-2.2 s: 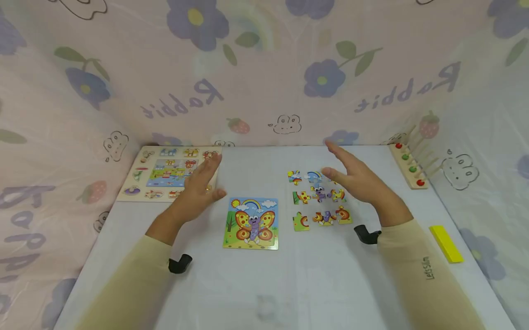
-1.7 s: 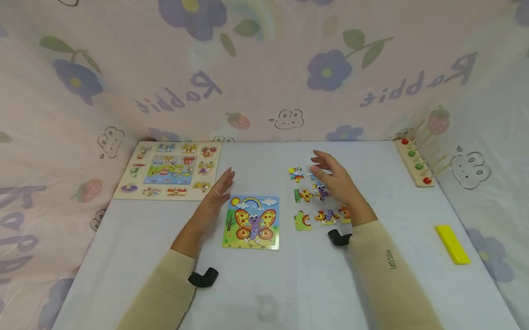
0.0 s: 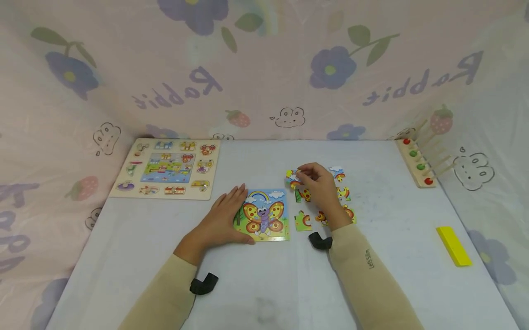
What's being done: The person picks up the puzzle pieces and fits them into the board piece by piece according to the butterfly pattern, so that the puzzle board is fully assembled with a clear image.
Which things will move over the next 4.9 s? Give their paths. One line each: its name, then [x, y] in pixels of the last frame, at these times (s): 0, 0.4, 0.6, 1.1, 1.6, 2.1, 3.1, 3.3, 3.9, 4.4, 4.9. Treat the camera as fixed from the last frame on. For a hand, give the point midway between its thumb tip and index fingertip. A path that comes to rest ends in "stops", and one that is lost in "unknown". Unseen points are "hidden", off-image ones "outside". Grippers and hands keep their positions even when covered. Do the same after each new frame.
sun puzzle piece: [292, 177] [263, 197] [260, 198] [251, 195] stops
rainbow puzzle piece: [316, 174] [316, 174] [316, 174] [316, 174] [316, 174] [316, 174] [316, 174] [316, 174] [315, 174] [314, 173] [305, 176]
right hand: [300, 171] [271, 192] [268, 196] [257, 211] [249, 207] [260, 186] [341, 158] [336, 161] [325, 172] [324, 173] [313, 172]

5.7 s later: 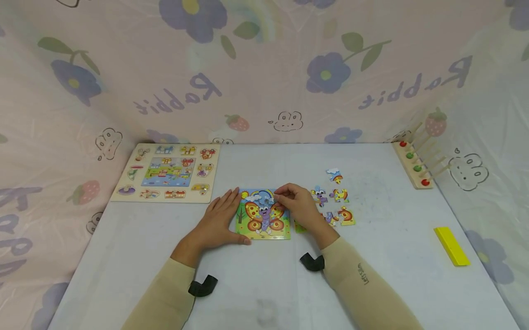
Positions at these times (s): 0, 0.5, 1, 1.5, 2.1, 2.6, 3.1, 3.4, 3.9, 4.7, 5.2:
right hand: [278, 196] [276, 198] [275, 198] [274, 198] [265, 201] [262, 210] [261, 211] [260, 212] [269, 194] [338, 156] [360, 156]

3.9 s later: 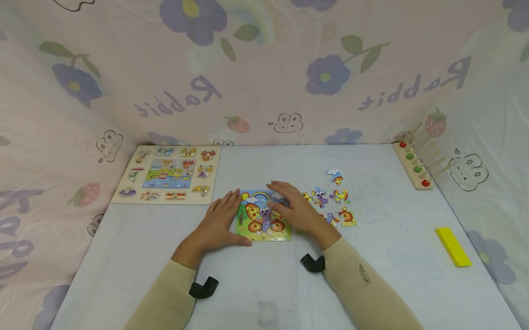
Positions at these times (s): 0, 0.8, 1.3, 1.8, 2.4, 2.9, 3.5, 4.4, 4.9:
cloud puzzle piece: [335, 176] [335, 176] [335, 176] [334, 175] [334, 175] [331, 175] [332, 172] [324, 174] [298, 186]
right hand: [269, 195] [338, 157] [360, 157] [345, 173] [342, 175] [340, 177] [342, 171] [328, 171] [305, 181]

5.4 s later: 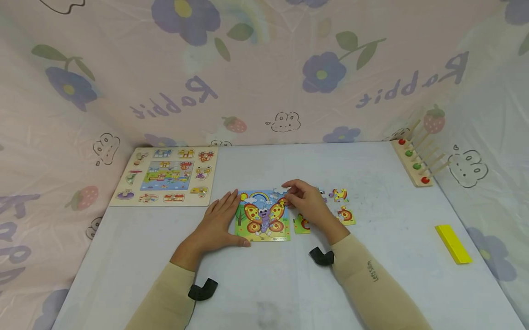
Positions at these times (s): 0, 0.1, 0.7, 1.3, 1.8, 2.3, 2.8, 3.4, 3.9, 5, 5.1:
tree and yellow wing puzzle piece: [301, 198] [301, 198] [301, 198] [301, 198] [301, 198] [301, 198] [301, 198] [301, 198] [302, 197] [280, 207] [274, 209]
right hand: [286, 191] [282, 194] [282, 194] [277, 205] [277, 206] [280, 200] [319, 181] [326, 180] [309, 198] [291, 206] [285, 210]

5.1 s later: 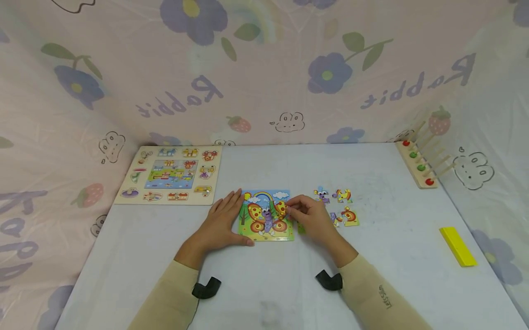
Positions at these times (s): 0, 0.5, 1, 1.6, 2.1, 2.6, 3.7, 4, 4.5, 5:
tree and yellow wing puzzle piece: [278, 209] [256, 214] [252, 212] stops
right hand: [288, 210] [267, 216] [262, 215] [261, 215] [256, 217] [257, 215] [273, 212] [290, 210] [319, 201] [307, 226]

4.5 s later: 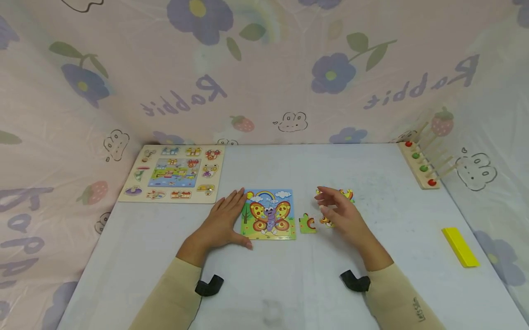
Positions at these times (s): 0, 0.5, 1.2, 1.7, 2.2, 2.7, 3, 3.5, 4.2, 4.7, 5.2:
green grass corner puzzle piece: [308, 224] [308, 224] [309, 221] [296, 219] [274, 226] [259, 227] [255, 226] stops
right hand: [321, 200] [310, 226] [313, 219] [302, 220] [279, 227] [266, 226] [261, 226] [258, 225] [257, 229] [257, 232] [267, 216]

